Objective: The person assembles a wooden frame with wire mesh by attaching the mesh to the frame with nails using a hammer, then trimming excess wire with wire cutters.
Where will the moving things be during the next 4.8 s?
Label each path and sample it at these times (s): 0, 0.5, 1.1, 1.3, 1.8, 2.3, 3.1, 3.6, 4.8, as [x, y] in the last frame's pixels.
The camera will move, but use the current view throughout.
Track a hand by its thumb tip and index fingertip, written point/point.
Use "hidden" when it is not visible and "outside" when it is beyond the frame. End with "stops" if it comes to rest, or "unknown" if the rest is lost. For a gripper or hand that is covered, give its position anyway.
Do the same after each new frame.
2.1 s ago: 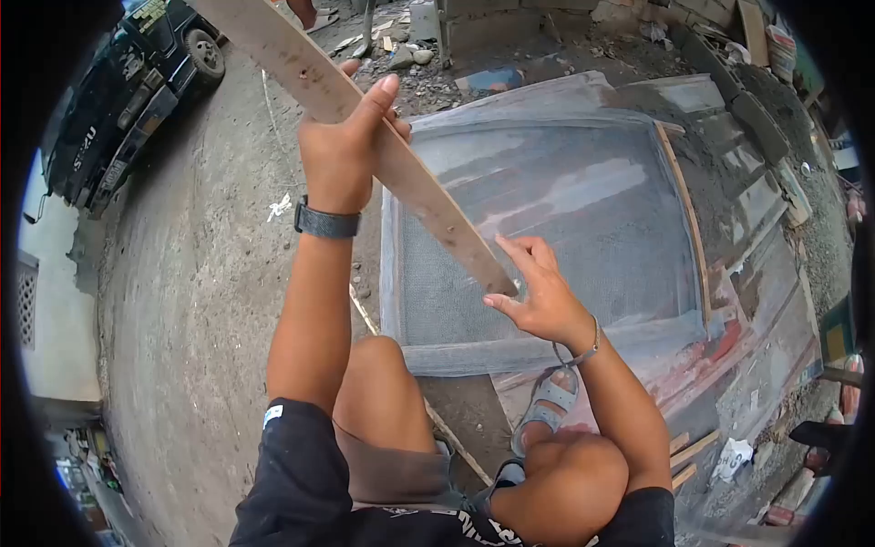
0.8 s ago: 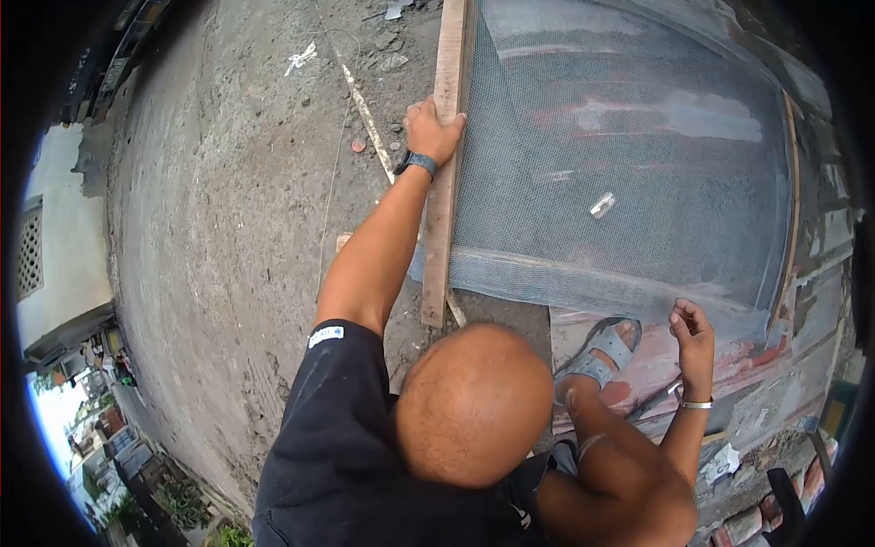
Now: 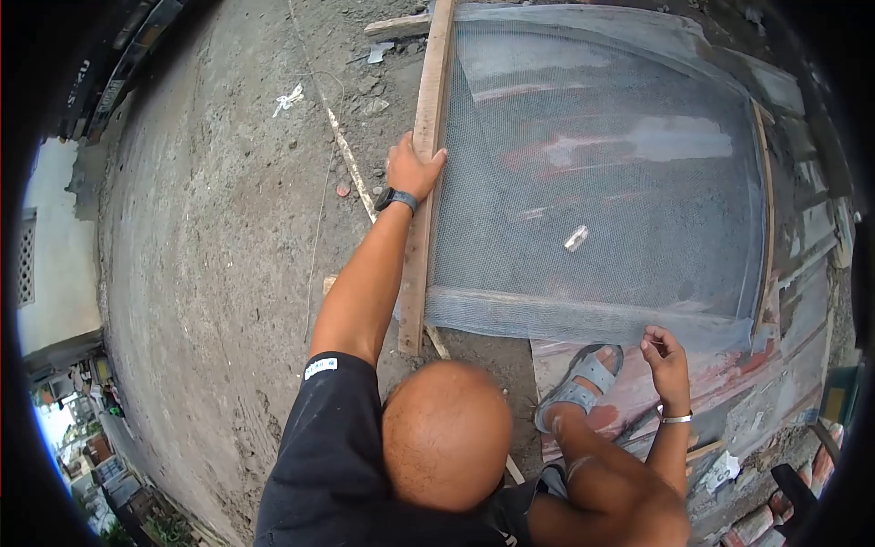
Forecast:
long plain wooden slat: [425, 171] [412, 151] [783, 241] [765, 464] [672, 485] [702, 426] stops
wooden slat with protruding nails: hidden hidden [663, 521] [663, 521] [663, 521] [615, 507] [785, 448] [829, 356] [400, 131]
green plastic strap: hidden hidden hidden hidden hidden hidden [712, 359] [709, 327] hidden
left hand: [443, 152]/[405, 133] [428, 153]/[400, 131] [806, 360]/[842, 337] [756, 481]/[799, 478] [713, 289]/[743, 278] [792, 123]/[797, 73] [708, 315]/[774, 285] [682, 312]/[687, 279] [410, 233]/[386, 227]
right hand: [642, 344]/[646, 331] [653, 327]/[656, 313] [810, 431]/[823, 385] unknown

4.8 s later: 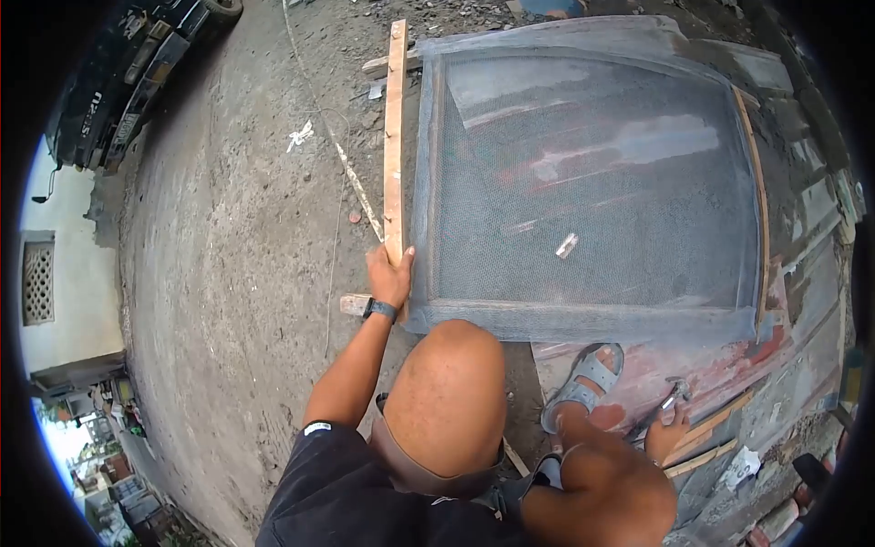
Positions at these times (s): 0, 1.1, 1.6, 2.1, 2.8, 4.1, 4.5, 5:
wooden slat with protruding nails: [394, 164] [402, 178] [407, 175] [407, 173] [388, 191] [419, 196] [407, 190] [391, 195]
left hand: [412, 252]/[392, 247] [434, 256]/[407, 245] [434, 256]/[405, 245] [433, 257]/[401, 240] [404, 271]/[381, 251] [429, 268]/[408, 248] [424, 268]/[402, 249] [421, 267]/[399, 249]
right hand: [660, 415]/[678, 407] [650, 384]/[660, 372] [642, 377]/[651, 366] [633, 370]/[643, 358] [524, 356]/[504, 336] [478, 338]/[461, 320] [476, 326]/[452, 312] [459, 235]/[424, 216]

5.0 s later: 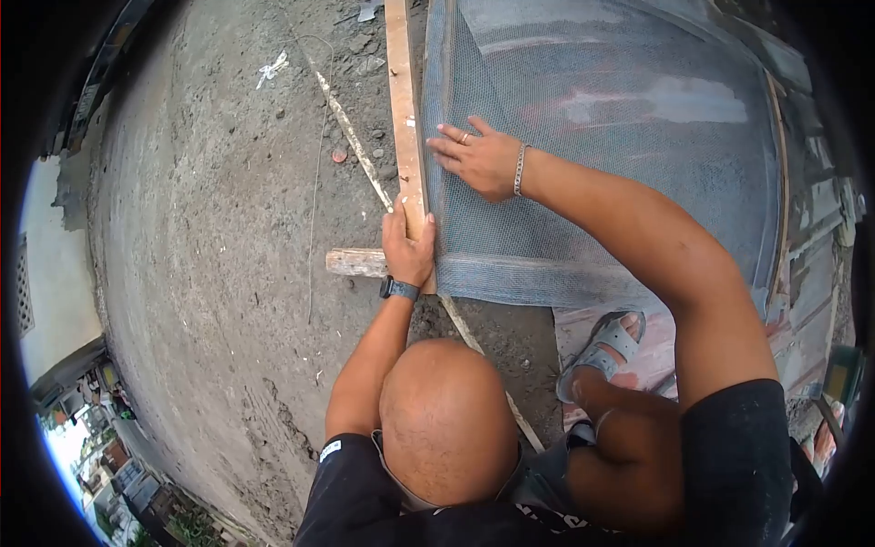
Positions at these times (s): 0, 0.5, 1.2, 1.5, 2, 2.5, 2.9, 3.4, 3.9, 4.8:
wooden slat with protruding nails: [403, 123] [419, 120] [429, 109] [424, 102] [425, 105] [426, 101] [427, 98] [428, 96] [429, 95] [437, 76]
right hand: [480, 178]/[436, 153] [489, 192]/[447, 160] [489, 196]/[446, 158] [489, 195]/[446, 159] [482, 201]/[447, 159] [428, 164]/[411, 130] [433, 162]/[426, 144] [433, 171]/[421, 144] [424, 155]/[420, 145] [719, 243]/[719, 213]

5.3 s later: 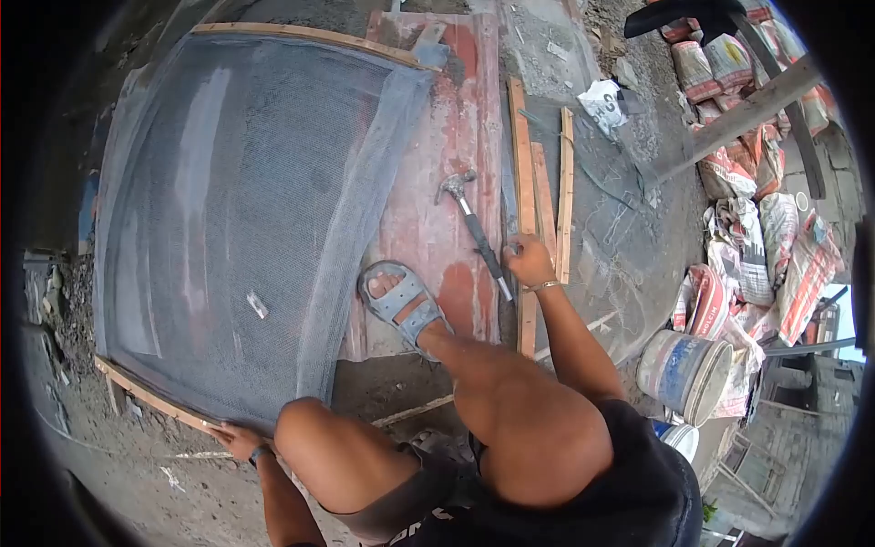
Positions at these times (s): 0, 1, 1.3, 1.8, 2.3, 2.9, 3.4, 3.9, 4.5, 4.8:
wooden slat with protruding nails: [171, 408] [189, 421] [197, 424] [203, 427] [202, 426] [208, 431] [209, 429] [199, 435] [186, 434] [188, 428]
claw hammer: [477, 235] [482, 221] [482, 211] [304, 379] [306, 438] [303, 431] [313, 420] [308, 414] stops
left hand: [219, 421]/[206, 428] [223, 425]/[208, 431] [229, 427]/[209, 432] [230, 428]/[208, 432] [233, 424]/[211, 430] [247, 430]/[208, 431] [251, 431]/[209, 430] [235, 436]/[212, 440] [220, 435]/[199, 438] [221, 430]/[200, 432]
right hand: [508, 250]/[512, 241] [485, 240]/[493, 227] [488, 226]/[493, 226] [324, 360]/[310, 354] [314, 415]/[301, 418] [316, 420]/[308, 410] [326, 407]/[320, 401] [324, 403]/[317, 393] stops

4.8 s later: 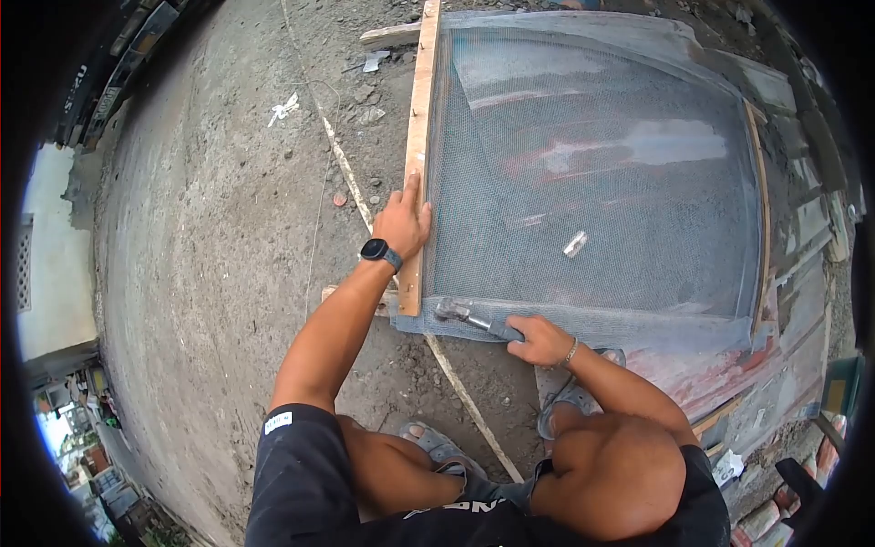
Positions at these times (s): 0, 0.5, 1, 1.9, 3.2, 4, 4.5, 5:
left hand: [427, 205]/[412, 171] [433, 206]/[417, 174] [432, 204]/[416, 174] [431, 205]/[418, 177] [426, 233]/[421, 176] [434, 239]/[418, 181] stops
right hand: [512, 345]/[512, 334] [511, 345]/[513, 334] [512, 343]/[513, 332] [512, 342]/[513, 332] [514, 334]/[507, 319] [501, 333]/[497, 316] stops

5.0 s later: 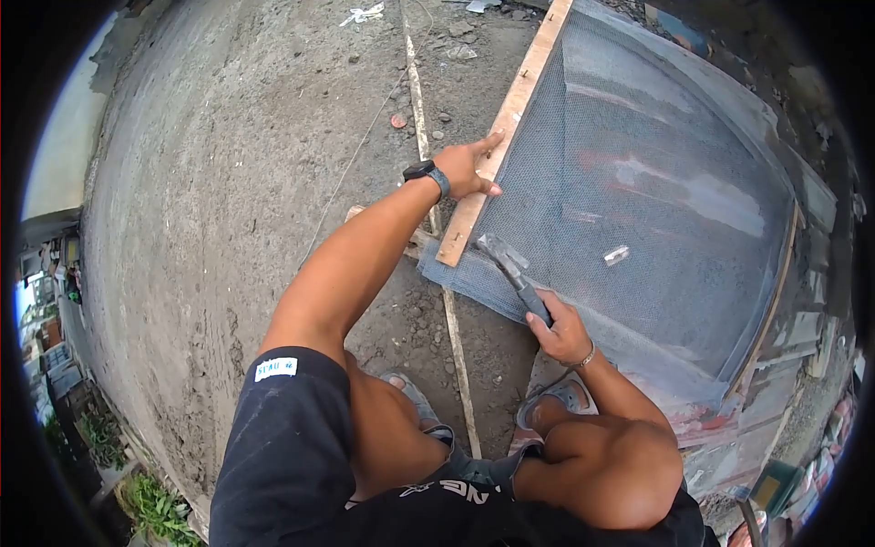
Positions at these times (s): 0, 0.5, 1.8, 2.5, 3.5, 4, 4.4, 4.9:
wooden slat with protruding nails: [507, 120] [510, 124] [513, 105] [515, 91] [514, 99] [497, 114] [307, 133] [324, 236]
claw hammer: [526, 291] [507, 304] [503, 314] [531, 332] stops
grey wire mesh sheet: [649, 202] [649, 202] [649, 202] [649, 202] [649, 202] [621, 220] stops
left hand: [499, 195]/[498, 132] [491, 191]/[502, 134] [484, 185]/[478, 180] [480, 185]/[473, 181] [481, 187]/[472, 180] [489, 171]/[464, 158] [328, 254]/[313, 249] [332, 277]/[306, 265]
right hand: [532, 317]/[532, 295] [524, 327]/[522, 302] [538, 338]/[538, 316] [736, 325]/[745, 346] [693, 319]/[697, 312] [690, 385]/[678, 384] [685, 380]/[676, 377] [683, 376]/[675, 373]

